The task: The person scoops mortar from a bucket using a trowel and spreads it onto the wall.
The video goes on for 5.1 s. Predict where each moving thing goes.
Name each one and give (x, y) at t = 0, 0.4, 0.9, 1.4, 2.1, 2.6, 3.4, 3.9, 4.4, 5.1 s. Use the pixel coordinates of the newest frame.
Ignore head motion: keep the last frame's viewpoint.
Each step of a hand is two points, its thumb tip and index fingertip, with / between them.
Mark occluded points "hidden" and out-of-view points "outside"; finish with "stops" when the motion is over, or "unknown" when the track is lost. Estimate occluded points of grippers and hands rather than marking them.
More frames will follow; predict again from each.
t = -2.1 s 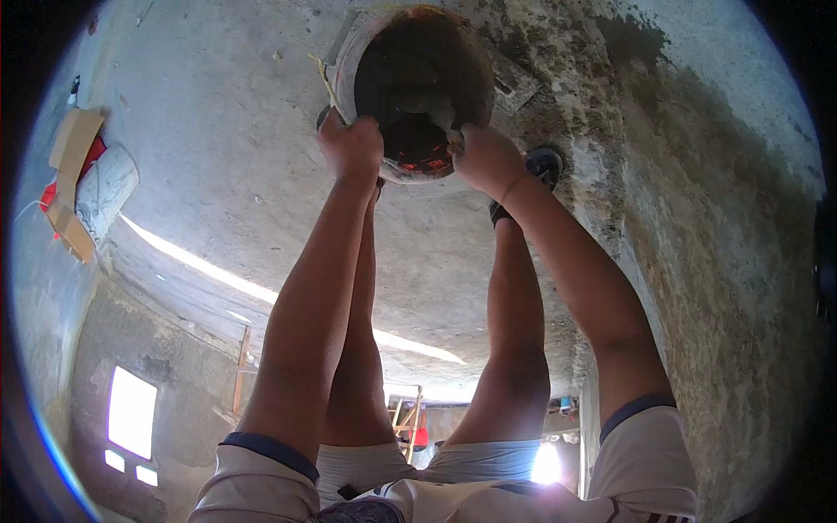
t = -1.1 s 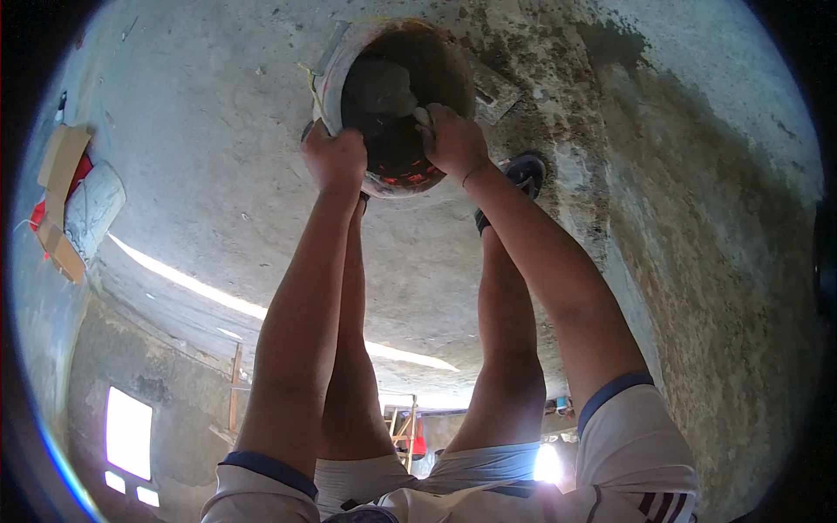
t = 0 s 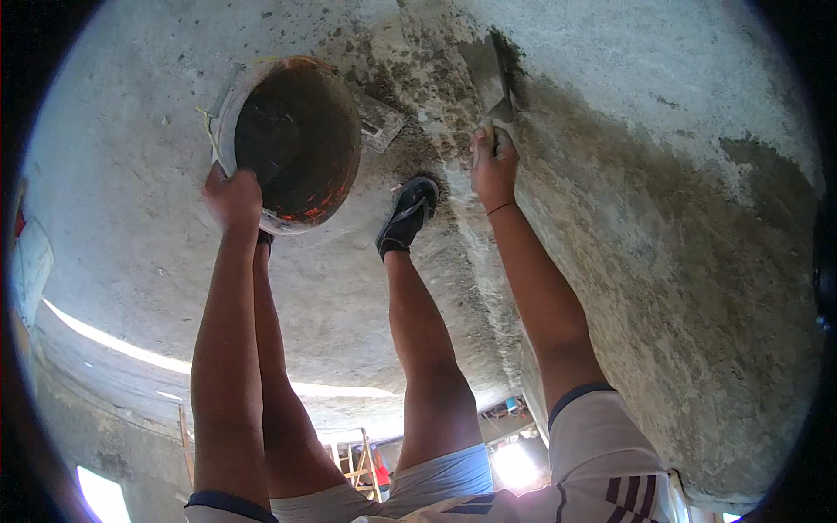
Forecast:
pointed trowel with wooden handle: (494, 89) (535, 100) (485, 81) (482, 83) (497, 83) (489, 86) (511, 74) (498, 82) (493, 85) (505, 80)
right hand: (478, 132)/(478, 134) (503, 150)/(501, 144) (477, 116)/(475, 125) (472, 128)/(467, 136) (483, 125)/(479, 132) (469, 130)/(469, 135) (491, 124)/(492, 127) (479, 127)/(479, 133) (480, 139)/(483, 139) (489, 136)/(496, 134)

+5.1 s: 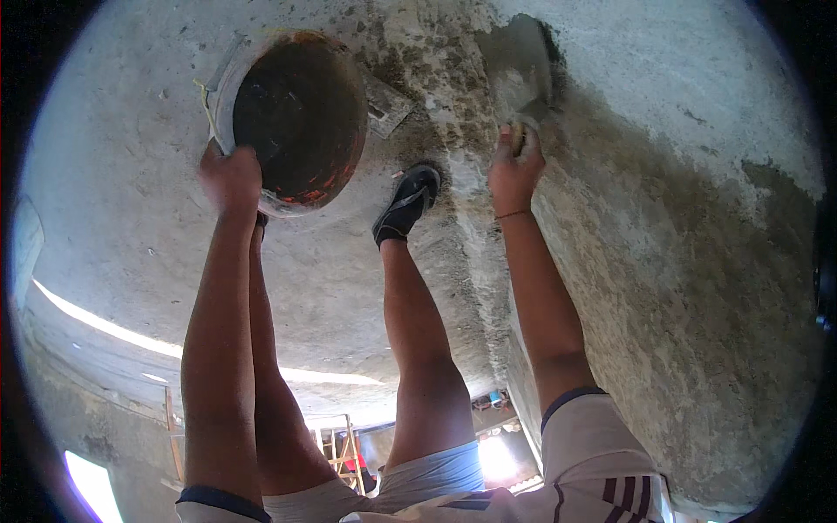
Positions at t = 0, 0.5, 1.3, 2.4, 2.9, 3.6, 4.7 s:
pointed trowel with wooden handle: (524, 75) (504, 74) (534, 70) (523, 89) (532, 87) (532, 92) (521, 115)
right hand: (504, 130)/(511, 128) (481, 122)/(495, 119) (507, 122)/(524, 116) (504, 147)/(510, 142) (506, 145)/(508, 142) (506, 148)/(509, 144) (496, 166)/(508, 160)

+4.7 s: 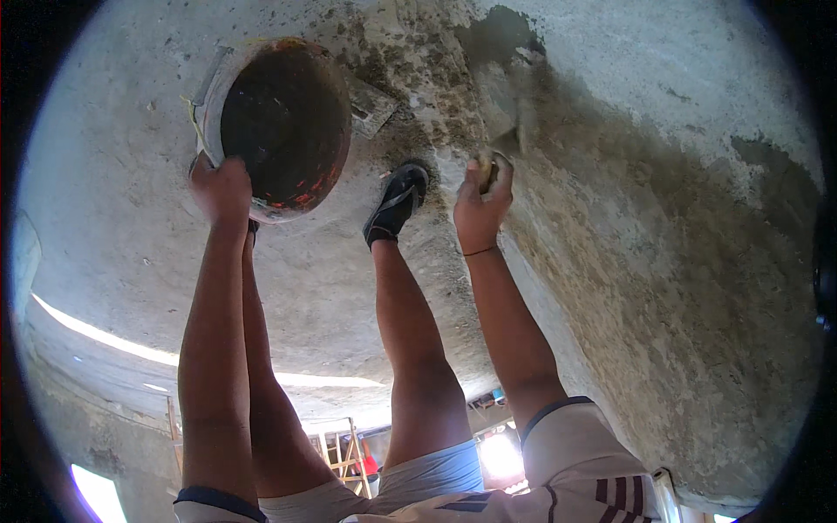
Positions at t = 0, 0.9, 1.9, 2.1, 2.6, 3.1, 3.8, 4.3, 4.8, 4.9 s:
pointed trowel with wooden handle: (498, 109) (290, 164) (319, 103) (307, 90) (350, 98) (505, 111) (500, 105) (540, 110) (523, 109) (504, 106)
right hand: (476, 161)/(488, 154) (311, 204)/(317, 201) (347, 151)/(352, 135) (351, 140)/(358, 121) (380, 157)/(392, 132) (488, 169)/(493, 165) (490, 162)/(488, 166) (514, 173)/(522, 164) (505, 172)/(495, 168) (497, 167)/(487, 167)

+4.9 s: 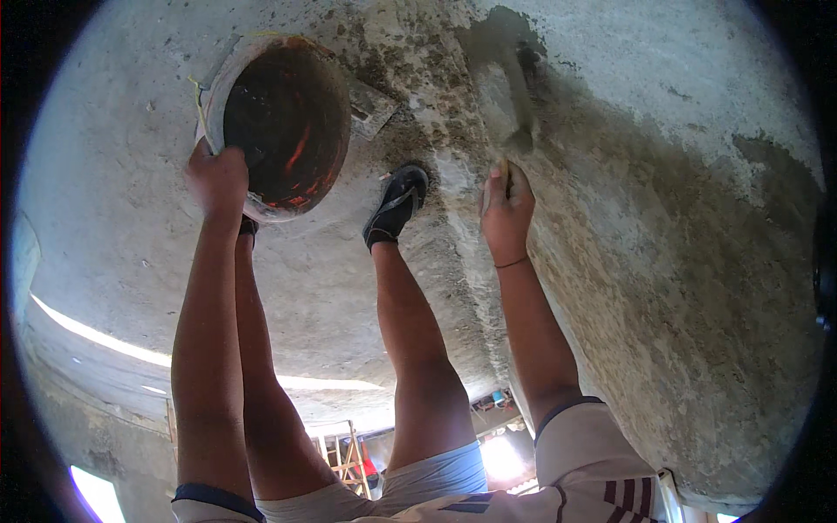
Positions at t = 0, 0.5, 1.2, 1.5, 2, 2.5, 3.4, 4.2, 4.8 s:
round mortar bucket: (279, 126) (278, 126) (275, 130) (273, 168) (291, 194) (288, 183) (281, 180) stops
pointed trowel with wooden handle: (507, 105) (499, 101) (511, 113) (523, 92) (518, 94) (501, 113) (513, 96) (507, 99) (514, 91)
left hand: (229, 150)/(224, 136) (229, 149)/(223, 137) (224, 163)/(217, 152) (225, 225)/(222, 207) (252, 243)/(251, 226) (262, 229)/(257, 214) (255, 218)/(251, 204) (256, 217)/(251, 203) (256, 212)/(251, 195)
right hand: (500, 166)/(490, 166) (487, 159)/(485, 159) (492, 164)/(481, 171) (499, 149)/(492, 154) (484, 148)/(484, 155) (475, 158)/(473, 159) (480, 152)/(486, 158) (481, 150)/(488, 155) (487, 141)/(500, 145)

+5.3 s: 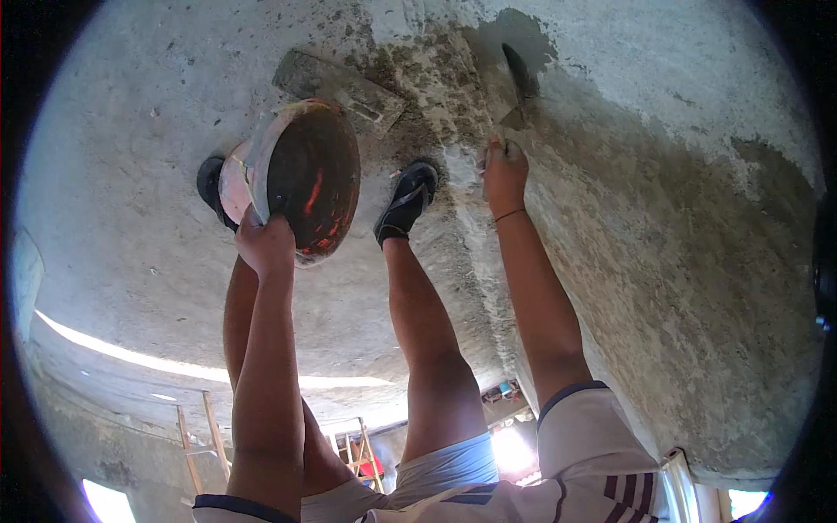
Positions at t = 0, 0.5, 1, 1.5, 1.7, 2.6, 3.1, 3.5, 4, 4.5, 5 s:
pointed trowel with wooden handle: (505, 92) (509, 100) (520, 111) (521, 113) (508, 106) (466, 140) (304, 194) (307, 178) (305, 153) (317, 162) (408, 137)
left hand: (271, 216)/(265, 200) (272, 214)/(266, 199) (271, 211)/(266, 197) (274, 210)/(268, 196) (274, 208)/(268, 194) (272, 207)/(265, 193) (260, 208)/(257, 197) (263, 207)/(257, 197) (260, 206)/(253, 194) (263, 205)/(255, 192) (255, 202)/(247, 191)
right hand: (495, 139)/(488, 148) (498, 148)/(490, 160) (500, 161)/(492, 171) (495, 164)/(488, 171) (489, 155)/(486, 163) (450, 200)/(453, 201) (340, 223)/(344, 220) (332, 206)/(332, 196) (341, 196)/(347, 173) (359, 203)/(364, 178) (416, 195)/(427, 178)

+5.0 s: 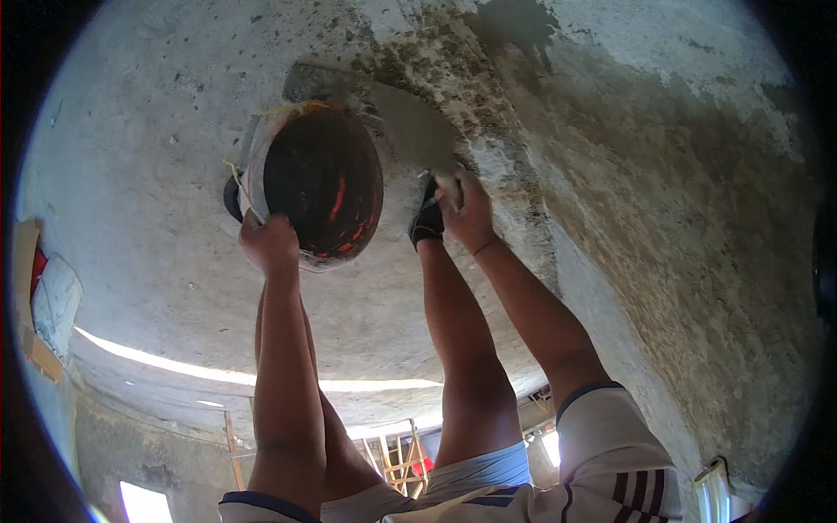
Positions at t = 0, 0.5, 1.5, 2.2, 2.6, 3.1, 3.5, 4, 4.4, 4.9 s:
pointed trowel with wooden handle: (421, 135) (498, 93) (508, 85) (527, 88) (508, 86) (494, 88) (534, 93) (497, 33) (516, 50) (499, 39)
right hand: (437, 194)/(447, 174) (492, 143)/(497, 136) (508, 139)/(511, 136) (502, 143)/(517, 129) (496, 139)/(508, 128) (489, 140)/(503, 130) (509, 148)/(520, 142) (483, 79)/(499, 73) (505, 111)/(513, 110) (476, 116)/(491, 106)

